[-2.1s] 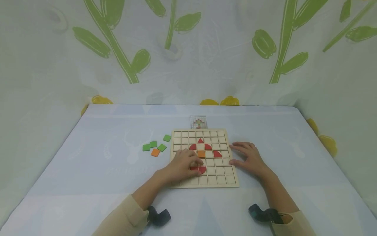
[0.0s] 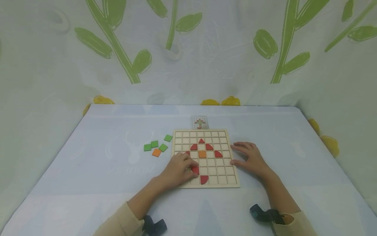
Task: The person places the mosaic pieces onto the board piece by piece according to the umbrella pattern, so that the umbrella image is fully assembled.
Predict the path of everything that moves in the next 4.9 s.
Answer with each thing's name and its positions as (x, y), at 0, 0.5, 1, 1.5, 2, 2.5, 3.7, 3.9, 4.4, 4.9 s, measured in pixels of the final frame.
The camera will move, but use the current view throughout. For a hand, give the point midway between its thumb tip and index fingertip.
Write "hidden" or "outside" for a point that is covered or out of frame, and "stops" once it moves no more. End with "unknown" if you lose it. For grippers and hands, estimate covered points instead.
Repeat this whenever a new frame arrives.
red quarter-circle tile: (196, 170) (195, 170) (196, 170) (196, 172) (196, 178) stops
left hand: (197, 172) (198, 171) (198, 171) (198, 174) (199, 181) (199, 181) (185, 169) (177, 163) (164, 155) (155, 153)

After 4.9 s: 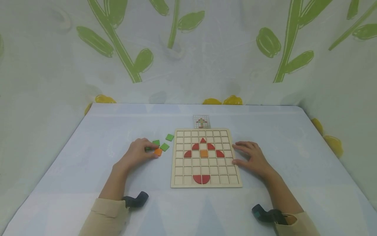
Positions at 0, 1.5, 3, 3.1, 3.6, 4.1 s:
orange square tile: (158, 152) (184, 162) (205, 169) stops
left hand: (156, 153) (183, 165) (205, 173) (205, 173) (201, 169) (190, 161)

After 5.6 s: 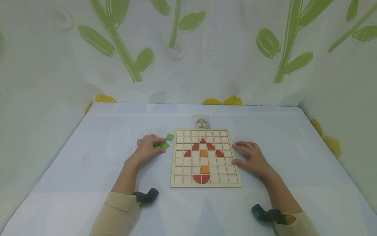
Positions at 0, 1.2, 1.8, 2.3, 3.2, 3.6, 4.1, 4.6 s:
green square tile: (165, 146) (178, 144) (193, 144) (201, 146) stops
left hand: (164, 146) (175, 146) (191, 145) (200, 146) (201, 145) (193, 143) (180, 140) (171, 137)

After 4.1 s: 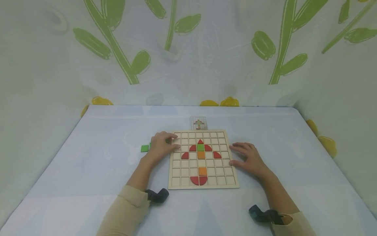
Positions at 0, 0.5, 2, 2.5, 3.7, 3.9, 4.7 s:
green square tile: (168, 140) (167, 139) (178, 141) (190, 141) (209, 154) stops
left hand: (177, 142) (168, 138) (176, 142) (188, 144) (208, 156) stops

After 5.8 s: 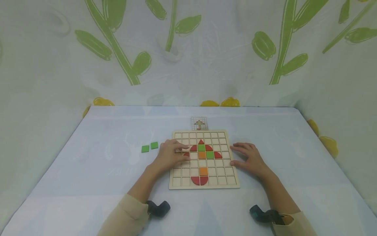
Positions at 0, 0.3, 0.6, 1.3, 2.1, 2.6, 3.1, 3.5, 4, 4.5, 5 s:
green square tile: (154, 146) (154, 146) (154, 145) (154, 145) (157, 145) (165, 145) (178, 147) (188, 150) (194, 155) stops
left hand: (189, 154) (181, 153) (173, 151) (157, 146) (156, 147) (164, 147) (178, 148) (187, 151) (194, 156) (193, 157) (190, 158)

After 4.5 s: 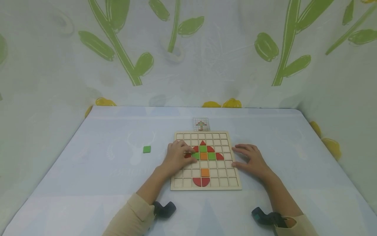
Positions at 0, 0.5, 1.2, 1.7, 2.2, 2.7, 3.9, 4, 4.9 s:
green square tile: (147, 149) (147, 149) (147, 149) (147, 149) (147, 149) (147, 150) (172, 146) (176, 146) (203, 162)
left hand: (195, 157) (192, 159) (174, 159) (162, 156) (149, 150) (145, 150) (172, 147) (175, 147) (204, 163)

